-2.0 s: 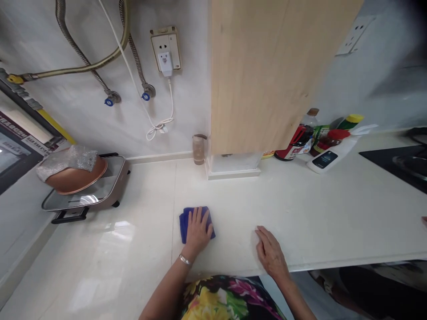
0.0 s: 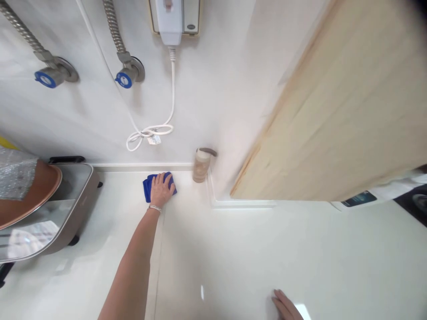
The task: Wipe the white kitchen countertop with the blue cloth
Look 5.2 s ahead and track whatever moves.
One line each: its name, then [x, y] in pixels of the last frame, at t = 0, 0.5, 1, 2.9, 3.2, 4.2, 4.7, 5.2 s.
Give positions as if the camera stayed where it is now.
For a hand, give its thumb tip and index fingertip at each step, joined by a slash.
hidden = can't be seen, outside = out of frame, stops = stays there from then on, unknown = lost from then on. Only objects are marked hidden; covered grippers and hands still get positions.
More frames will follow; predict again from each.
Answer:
blue cloth: [159, 187] [170, 236] [157, 318] [118, 301] outside outside outside outside
left hand: [173, 184]/[171, 175] [186, 233]/[184, 218] [176, 313]/[179, 286] [142, 282]/[135, 263] outside/[165, 306] outside [29, 288]/[13, 283] outside/[96, 296]

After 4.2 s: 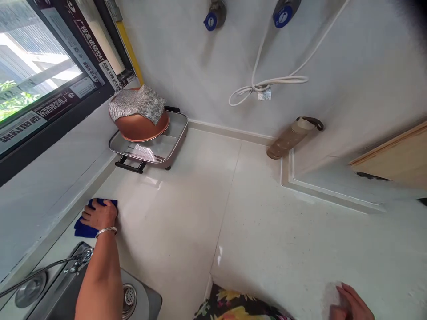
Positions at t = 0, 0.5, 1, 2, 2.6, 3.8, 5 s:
blue cloth: [96, 218] [131, 189] [164, 216] [155, 200] [151, 187] [183, 262] [164, 210]
left hand: [106, 202]/[96, 200] [145, 179]/[137, 173] [180, 215]/[180, 201] [169, 200]/[171, 189] [164, 179]/[159, 170] [193, 267]/[203, 250] [177, 197]/[168, 190]

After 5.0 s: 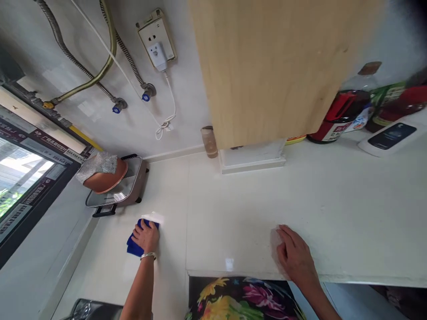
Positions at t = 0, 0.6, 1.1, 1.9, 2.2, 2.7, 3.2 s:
blue cloth: [142, 238] [227, 216] [253, 234] [306, 235] [373, 240] [300, 212] [254, 240]
left hand: [149, 223]/[142, 221] [241, 219]/[240, 205] [246, 229]/[249, 216] [209, 217]/[203, 207] stops
right hand: [282, 245]/[277, 229] [283, 242]/[276, 227] [285, 239]/[278, 225] [295, 236]/[291, 218] [357, 236]/[361, 220] [285, 209]/[293, 196] [247, 247]/[241, 228]

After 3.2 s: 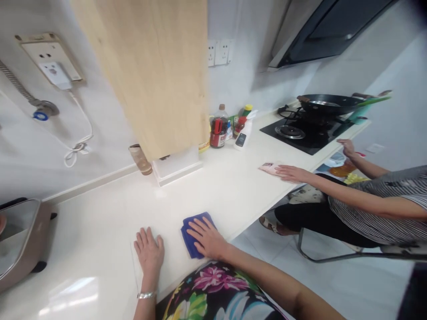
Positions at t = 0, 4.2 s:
blue cloth: [199, 235] [211, 199]
right hand: [196, 244]/[187, 230] [207, 205]/[199, 194]

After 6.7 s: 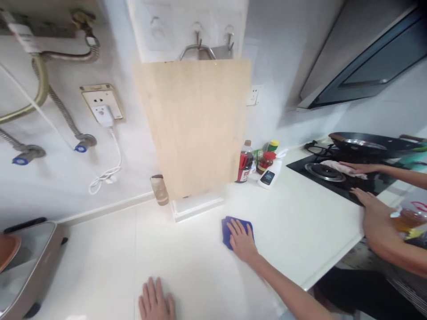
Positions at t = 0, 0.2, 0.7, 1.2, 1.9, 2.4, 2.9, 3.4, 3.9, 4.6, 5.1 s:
blue cloth: [238, 234] [226, 255] [194, 301] [194, 297] [161, 246] [159, 221] [161, 238] [175, 309] [166, 301] [117, 248] [67, 307]
left hand: [165, 297]/[158, 279] [165, 298]/[159, 280] [174, 299]/[172, 281] [213, 302]/[209, 276] [173, 243]/[170, 230] [169, 218]/[169, 210] [172, 235]/[169, 223] [192, 310]/[188, 284] [182, 303]/[181, 277] [130, 241]/[126, 231] [87, 287]/[79, 278]
right hand: [232, 237]/[227, 224] [220, 259]/[215, 243] [193, 311]/[183, 289] [237, 305]/[225, 290] [236, 304]/[225, 288] unknown

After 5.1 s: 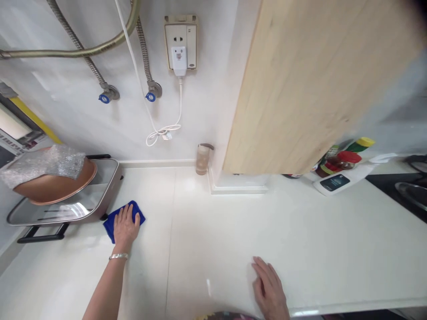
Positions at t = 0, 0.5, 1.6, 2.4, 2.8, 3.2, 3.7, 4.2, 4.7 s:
blue cloth: [124, 221] [127, 284] [183, 206] [138, 224] [141, 254] [177, 276] [201, 234] [186, 203] [156, 212]
left hand: [137, 214]/[131, 205] [142, 278]/[137, 256] [194, 209]/[194, 197] [152, 219]/[146, 208] [155, 248]/[150, 231] [190, 277]/[190, 255] [213, 240]/[214, 223] [196, 205]/[195, 193] [168, 210]/[163, 198]

